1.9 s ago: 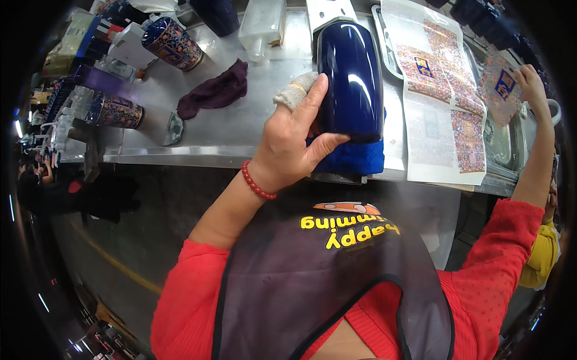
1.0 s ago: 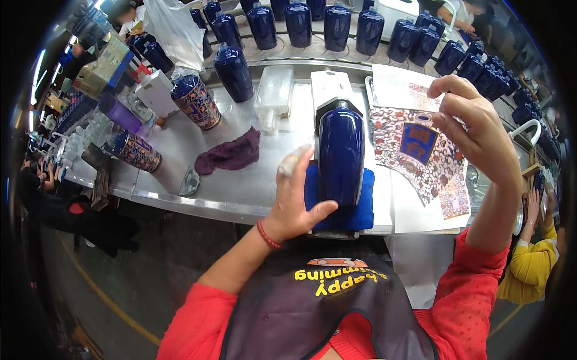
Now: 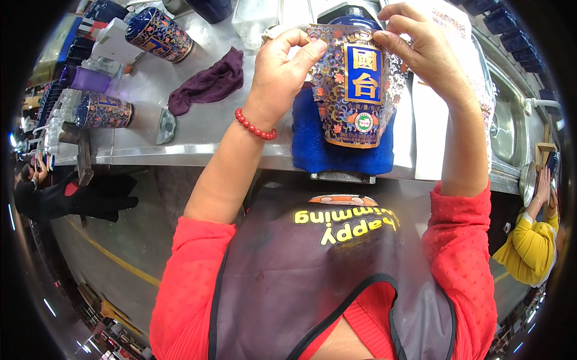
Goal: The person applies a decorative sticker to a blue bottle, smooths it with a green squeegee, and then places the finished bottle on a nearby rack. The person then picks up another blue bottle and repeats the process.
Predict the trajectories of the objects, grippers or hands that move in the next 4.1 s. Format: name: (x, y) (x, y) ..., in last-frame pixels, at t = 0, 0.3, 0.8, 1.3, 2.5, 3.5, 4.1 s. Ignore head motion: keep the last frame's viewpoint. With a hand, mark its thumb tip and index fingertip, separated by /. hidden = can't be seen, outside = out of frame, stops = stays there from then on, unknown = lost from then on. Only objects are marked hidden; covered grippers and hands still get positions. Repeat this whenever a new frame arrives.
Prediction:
left hand: (321, 45)/(319, 52) (325, 42)/(324, 47) (330, 38)/(326, 36) (327, 32)/(325, 40) (353, 116)/(342, 46) (350, 122)/(335, 43) (353, 104)/(334, 35)
right hand: (374, 42)/(392, 50) (375, 40)/(390, 50) (380, 38)/(392, 43) (378, 38)/(391, 41) (381, 117)/(381, 63) (376, 123)/(383, 58) (378, 108)/(386, 48)

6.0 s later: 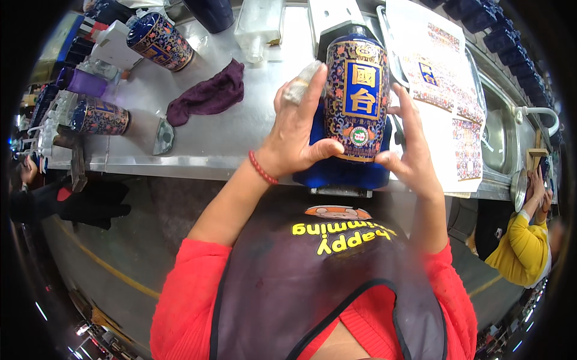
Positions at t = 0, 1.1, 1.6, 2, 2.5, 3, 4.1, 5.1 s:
dark blue bottle: (356, 97) (356, 98) (361, 97) (363, 99) (366, 99) (365, 101) (370, 98) (363, 100)
floral decal sticker: (359, 100) (359, 99) (366, 100) (368, 100) (373, 101) (371, 104) (375, 99) (369, 102)
left hand: (345, 161)/(329, 73) (346, 151)/(332, 87) (347, 160)/(336, 102) (355, 160)/(334, 97) (366, 117)/(339, 59) (368, 105)/(341, 49) unknown
right hand: (369, 162)/(395, 90) (362, 170)/(379, 107) (365, 159)/(387, 101) (370, 158)/(389, 105) stops

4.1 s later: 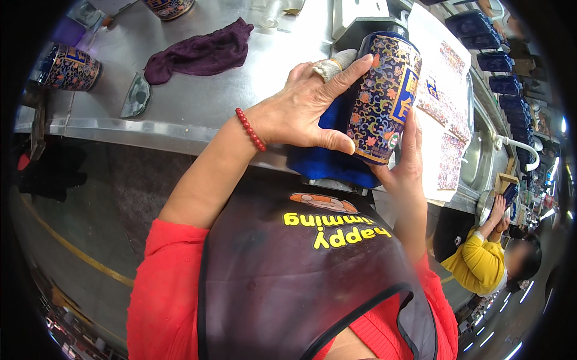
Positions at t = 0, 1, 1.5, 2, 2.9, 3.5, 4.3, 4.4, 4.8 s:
right hand: (369, 157)/(405, 105) (368, 158)/(404, 110) (365, 160)/(400, 112) (361, 173)/(398, 113) (413, 111)/(412, 68) (410, 104)/(412, 65) (416, 94)/(425, 57) (411, 95)/(420, 59) (434, 91)/(439, 51)

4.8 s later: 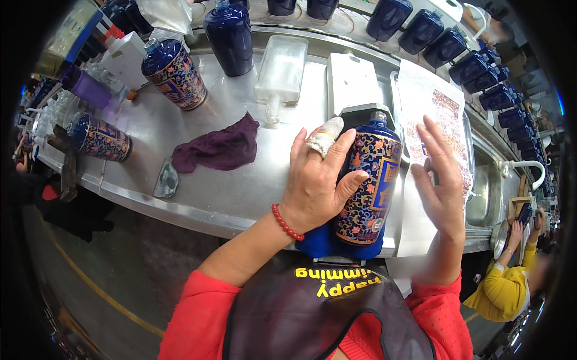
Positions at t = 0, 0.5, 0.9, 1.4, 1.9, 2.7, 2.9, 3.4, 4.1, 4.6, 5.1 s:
green squeegee: hidden (437, 140) (419, 113) (418, 113) (410, 112) (385, 107) (389, 108) (396, 114) (403, 125) stops
left hand: (368, 177)/(350, 129) (345, 148)/(345, 129) (355, 244)/(338, 158) (334, 238)/(350, 180) (336, 238)/(352, 181) (342, 206)/(338, 161) (335, 163)/(337, 135) (348, 159)/(360, 126) (347, 164)/(365, 142) (343, 168)/(367, 145) (341, 165)/(367, 141)
right hand: (418, 165)/(418, 127) (433, 125)/(434, 101) (409, 109)/(405, 94) (410, 115)/(399, 103) (399, 112)/(386, 100) (373, 107)/(361, 94) (380, 109)/(368, 93) (393, 116)/(380, 97) (397, 121)/(388, 102) (399, 123)/(393, 104) (399, 123)/(393, 105)

